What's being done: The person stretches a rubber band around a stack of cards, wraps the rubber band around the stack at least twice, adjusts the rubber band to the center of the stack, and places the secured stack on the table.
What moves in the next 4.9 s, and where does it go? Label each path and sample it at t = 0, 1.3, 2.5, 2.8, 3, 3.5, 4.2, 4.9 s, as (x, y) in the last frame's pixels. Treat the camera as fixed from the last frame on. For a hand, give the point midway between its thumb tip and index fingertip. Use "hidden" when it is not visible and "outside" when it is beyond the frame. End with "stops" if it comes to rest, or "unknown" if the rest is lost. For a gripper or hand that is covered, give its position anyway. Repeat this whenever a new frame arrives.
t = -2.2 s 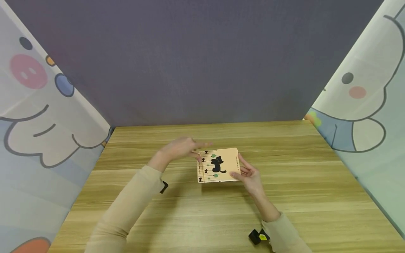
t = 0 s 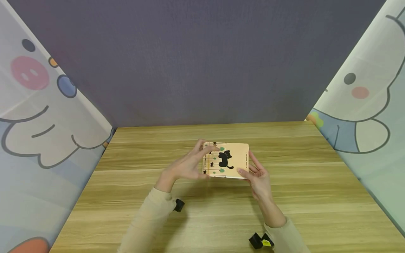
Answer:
stack of cream cards with black cat: (226, 160) (230, 153) (223, 149) (223, 149) stops
yellow rubber band: (209, 161) (214, 151) (208, 148) stops
left hand: (214, 166) (210, 161) (206, 164) (206, 165) (205, 167) (213, 168) stops
right hand: (247, 163) (251, 158) (244, 150) (242, 150) (241, 151) (238, 153) stops

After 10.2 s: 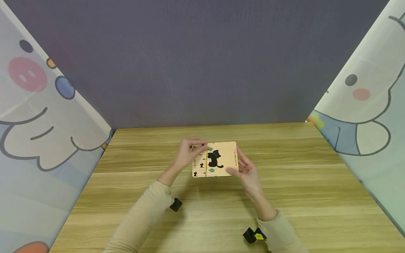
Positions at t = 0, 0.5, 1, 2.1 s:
stack of cream cards with black cat: (215, 159) (214, 159) (216, 158) (221, 150)
yellow rubber band: (206, 160) (206, 160) (208, 158) (212, 149)
left hand: (209, 147) (211, 146) (204, 139) (204, 166)
right hand: (232, 161) (233, 160) (234, 159) (239, 151)

